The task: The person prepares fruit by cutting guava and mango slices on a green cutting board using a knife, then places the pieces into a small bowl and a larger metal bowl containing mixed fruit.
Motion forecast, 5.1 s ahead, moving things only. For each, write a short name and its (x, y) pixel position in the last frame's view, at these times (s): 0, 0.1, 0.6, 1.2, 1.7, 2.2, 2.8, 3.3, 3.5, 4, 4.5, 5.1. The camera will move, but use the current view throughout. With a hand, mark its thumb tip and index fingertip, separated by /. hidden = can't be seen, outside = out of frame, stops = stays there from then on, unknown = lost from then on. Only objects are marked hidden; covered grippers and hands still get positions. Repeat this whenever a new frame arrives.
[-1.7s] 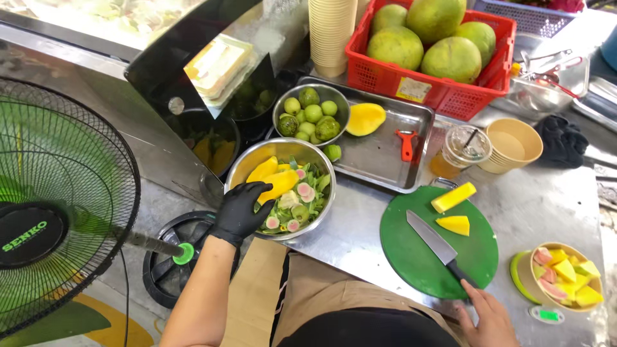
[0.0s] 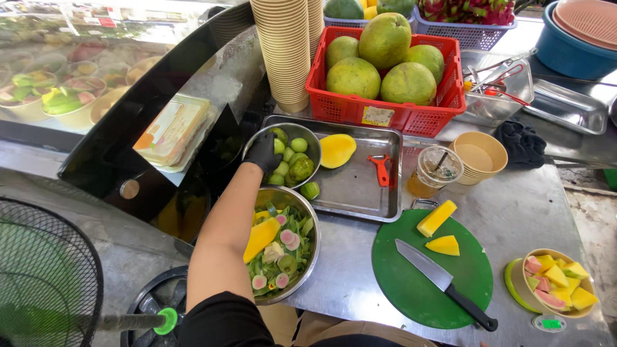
kitchen knife with black handle: (443, 281) (443, 281) (443, 281) (462, 288) (472, 305) (456, 307) (458, 301) (464, 308) (457, 304) (490, 313) (520, 318) (437, 289)
small green guava with pink flesh: (278, 147) (284, 147) (370, 227) (409, 268) (417, 277) (413, 275) (409, 282) (417, 272) (416, 273) (416, 280) stops
left hand: (280, 158)/(277, 138) (288, 158)/(281, 134) (371, 228)/(372, 204) (414, 283)/(403, 247) (423, 291)/(413, 261) (420, 286)/(406, 259) (413, 296)/(408, 268) (418, 284)/(407, 258) (416, 284)/(408, 258) (421, 290)/(418, 265) (445, 260)/(447, 255) (344, 251)/(343, 238)

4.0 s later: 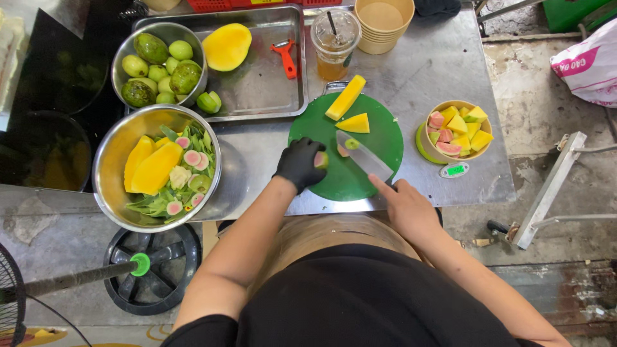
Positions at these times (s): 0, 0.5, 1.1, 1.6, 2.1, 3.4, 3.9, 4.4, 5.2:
kitchen knife with black handle: (378, 169) (399, 163) (318, 158) (346, 175) (333, 169) (320, 163) (355, 159) (399, 164) (396, 160)
small green guava with pink flesh: (320, 160) (316, 161) (311, 163) (311, 163) (320, 158) (310, 154) (320, 147) (323, 150) (461, 127)
left hand: (327, 168)/(322, 147) (351, 135)/(354, 130) (247, 153)/(244, 140) (262, 162)/(253, 147) (320, 161)/(313, 166) (305, 156)/(296, 154) (329, 164)/(312, 135) (334, 158)/(330, 140) (461, 139)/(464, 110)
right hand: (391, 204)/(372, 178) (406, 201)/(395, 175) (352, 190)/(324, 171) (366, 196)/(354, 165) (359, 196)/(344, 166) (346, 189)/(331, 164) (369, 190)/(369, 157) (396, 195)/(406, 166) (407, 197)/(415, 177)

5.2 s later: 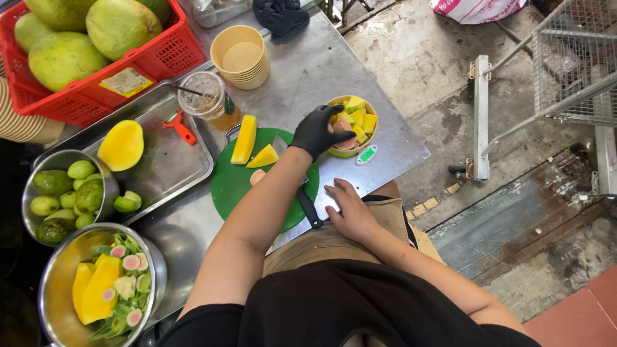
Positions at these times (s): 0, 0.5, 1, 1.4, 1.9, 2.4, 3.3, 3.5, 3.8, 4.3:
kitchen knife with black handle: (299, 188) (299, 188) (299, 188) (289, 181) (305, 174) (333, 181) (341, 189) (306, 188) (276, 194) (279, 191)
pink guava half: (257, 177) (257, 177) (257, 177) (255, 179) (227, 180) (223, 169) stops
partly cut green fruit with pale flesh: (127, 201) (127, 201) (127, 201) (127, 201) (127, 201) (127, 201) (164, 179) (162, 179) (133, 160) (158, 243)
left hand: (349, 138)/(341, 111) (329, 109)/(327, 102) (295, 129)/(294, 116) (263, 184)/(251, 169) (240, 181)/(222, 167) (221, 170)/(198, 143) (164, 174)/(160, 179) (159, 168)/(161, 172) (118, 163)/(137, 151) (138, 246)/(155, 225)
right hand: (328, 211)/(327, 189) (333, 210)/(332, 189) (327, 210)/(324, 195) (299, 212)/(297, 185) (318, 201)/(316, 170) (347, 215)/(348, 182) (337, 214)/(344, 183) (321, 213)/(318, 185) (295, 208)/(283, 195) (361, 115)/(351, 106)

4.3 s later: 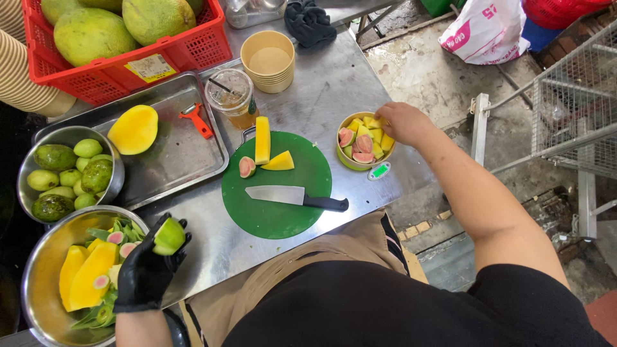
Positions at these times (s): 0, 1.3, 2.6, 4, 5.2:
kitchen knife with black handle: (295, 197) (295, 197) (295, 197) (298, 209) (270, 194)
partly cut green fruit with pale flesh: (169, 236) (184, 251) (192, 258) (216, 229) (233, 210)
left hand: (150, 237)/(167, 217) (168, 253)/(185, 235) (171, 259)/(197, 236) (255, 230)/(221, 192) (250, 200)/(248, 183)
right hand: (386, 130)/(377, 119) (371, 127)/(371, 119) (385, 139)/(386, 129) (317, 231)/(312, 220) (285, 213)/(292, 209)

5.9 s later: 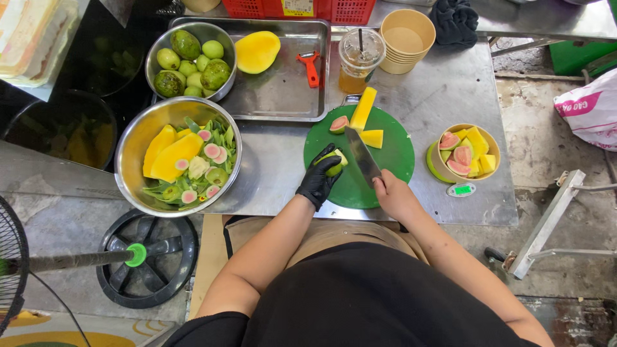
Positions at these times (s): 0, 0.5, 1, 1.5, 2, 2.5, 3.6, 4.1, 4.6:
kitchen knife with black handle: (367, 165) (359, 173) (373, 177) (362, 162) (348, 159) (360, 166) (369, 171) (358, 163) (352, 155)
partly cut green fruit with pale flesh: (333, 162) (331, 168) (335, 158) (334, 149) (325, 149) (335, 163) (333, 154) (334, 151) (338, 154)
left hand: (336, 160)/(334, 144) (341, 161)/(339, 156) (352, 171)/(339, 143) (347, 157)/(337, 128) (334, 142)/(339, 126) (338, 156)/(335, 144) (352, 162)/(340, 129) (354, 150)/(346, 129) (342, 146)/(346, 135)
right hand: (376, 180)/(383, 183) (370, 189)/(377, 190) (386, 198)/(389, 196) (373, 185)/(379, 183) (354, 178)/(358, 176) (369, 181)/(375, 182) (380, 191)/(385, 189) (369, 183)/(376, 183) (358, 176)/(364, 176)

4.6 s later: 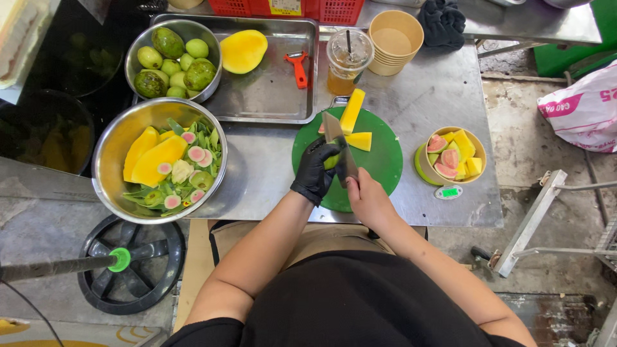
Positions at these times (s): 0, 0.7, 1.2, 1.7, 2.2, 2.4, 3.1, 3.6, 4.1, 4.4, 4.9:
kitchen knife with black handle: (344, 159) (335, 166) (347, 163) (356, 164) (364, 177) (358, 178) (344, 157) (350, 171) (345, 172) (366, 171) (372, 198)
partly cut green fruit with pale flesh: (331, 157) (325, 171) (323, 169) (320, 159) (330, 159) (328, 157) (325, 153) (332, 174) (325, 170) (309, 150) (314, 149)
left hand: (334, 149)/(338, 138) (325, 160)/(325, 154) (325, 163)/(324, 149) (330, 159)/(325, 140) (351, 168)/(342, 129) (348, 163)/(336, 127) (337, 151)/(338, 135) (334, 164)/(338, 150) (328, 160)/(327, 144) (325, 154)/(314, 131) (358, 172)/(351, 148)
right hand: (351, 180)/(357, 180) (346, 181)/(353, 182) (357, 178)/(364, 179) (364, 179)/(370, 181) (378, 199)/(383, 195) (368, 198)/(376, 196) (354, 180)/(360, 178) (357, 188)/(365, 189) (355, 187)/(363, 188) (373, 185)/(377, 186) (374, 196)/(372, 205)

